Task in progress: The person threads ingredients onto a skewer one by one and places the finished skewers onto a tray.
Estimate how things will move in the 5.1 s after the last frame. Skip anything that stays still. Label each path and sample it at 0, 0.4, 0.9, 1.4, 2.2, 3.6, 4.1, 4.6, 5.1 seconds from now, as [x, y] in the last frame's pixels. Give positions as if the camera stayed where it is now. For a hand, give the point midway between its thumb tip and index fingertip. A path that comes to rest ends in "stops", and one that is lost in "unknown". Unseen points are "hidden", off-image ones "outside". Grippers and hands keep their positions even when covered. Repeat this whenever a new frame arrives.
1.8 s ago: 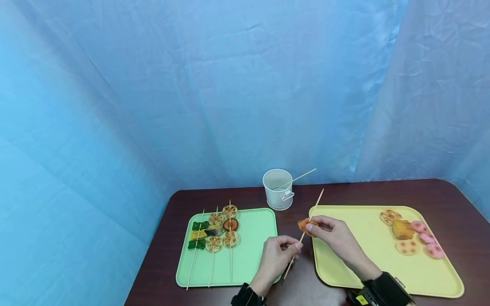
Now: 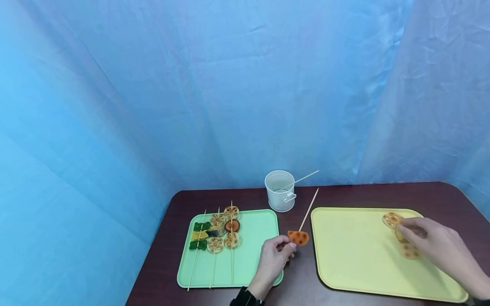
wooden skewer: [300, 230] [300, 230] [300, 230] [300, 230] [301, 232] [313, 239] stops
orange half lotus root slice: [299, 238] [299, 238] [299, 238] [299, 238] [300, 238] [307, 248] [307, 248] [307, 247] [308, 244]
pale half lotus root slice: [410, 251] [410, 251] [409, 247] [407, 248] [392, 237] [346, 203] [342, 201] [336, 205] [324, 215]
left hand: [297, 245] [297, 245] [297, 244] [297, 245] [298, 246] [303, 255] [303, 255] [302, 252] [305, 251]
right hand: [398, 225] [402, 237] [402, 246] [404, 247] [390, 239] [347, 198] [344, 198] [339, 200] [327, 212]

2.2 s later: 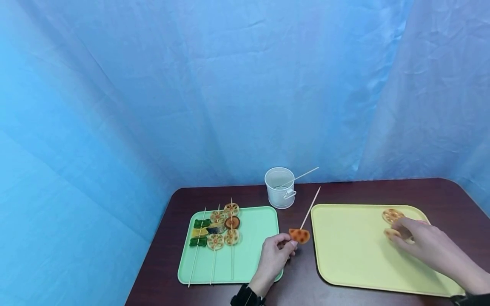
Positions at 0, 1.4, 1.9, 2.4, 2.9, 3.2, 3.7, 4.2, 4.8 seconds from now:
wooden skewer: [301, 229] [312, 236] stops
orange half lotus root slice: [300, 235] [306, 245] stops
pale half lotus root slice: [392, 234] [345, 200] [341, 198] [336, 202] [324, 213] [319, 220] [313, 226] [312, 228] [310, 230]
right hand: [390, 236] [347, 195] [344, 195] [339, 197] [327, 209] [322, 217] [317, 224] [317, 226] [313, 226]

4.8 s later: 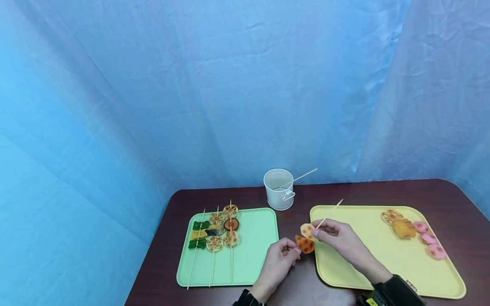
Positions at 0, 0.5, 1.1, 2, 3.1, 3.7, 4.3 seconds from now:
wooden skewer: [312, 234] [306, 230] [304, 228] [303, 229] [304, 230] stops
golden chicken nugget: [403, 228] [403, 228] [403, 228] [401, 223] [390, 214] [362, 209] [350, 205]
right hand: [312, 227] [350, 211] [383, 208] [397, 220] [381, 208] [363, 201] [355, 200]

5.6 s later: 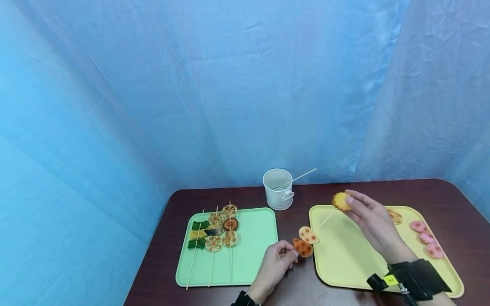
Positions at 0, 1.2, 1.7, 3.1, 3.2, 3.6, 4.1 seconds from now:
golden chicken nugget: [342, 201] [321, 222] [318, 225] [310, 222] stops
right hand: [347, 195] [326, 213] [322, 217] [392, 207] [391, 209] [386, 212] [387, 214]

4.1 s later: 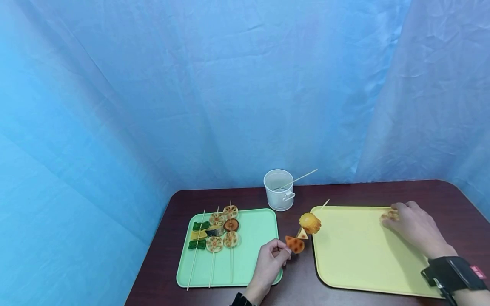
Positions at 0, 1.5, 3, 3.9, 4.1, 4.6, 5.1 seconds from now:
round lotus root slice: [390, 217] [370, 209] [342, 202] [329, 211] [328, 211] [325, 212] [322, 211]
right hand: [389, 215] [370, 201] [345, 196] [333, 207] [332, 208] [328, 209] [326, 206]

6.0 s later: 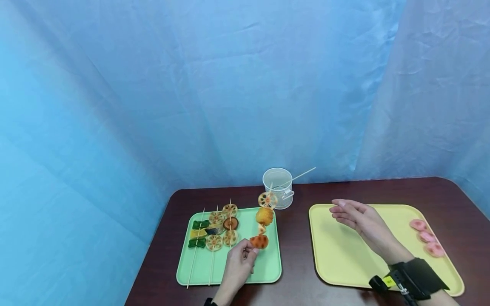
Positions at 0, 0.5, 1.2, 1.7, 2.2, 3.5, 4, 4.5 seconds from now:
wooden skewer: [261, 231] [249, 235] [251, 238] [247, 238] stops
orange half lotus root slice: [259, 242] [248, 245] [251, 250] stops
pale half lotus root slice: [262, 229] [250, 232] [251, 238] stops
golden chicken nugget: [264, 216] [250, 222] [251, 226] [247, 224] stops
round lotus root slice: [268, 201] [250, 209] [253, 214] [249, 212] stops
wooden skewer: [295, 178] [295, 178] [295, 178] [295, 178] [295, 178] [294, 178] [296, 175] [308, 173]
left hand: [260, 250] [251, 252] [251, 258] [245, 257] [248, 246] [289, 226] [289, 228] [286, 224]
right hand: [337, 202] [335, 203] [333, 205] [333, 204] [335, 205] [312, 167] [316, 165] [339, 171]

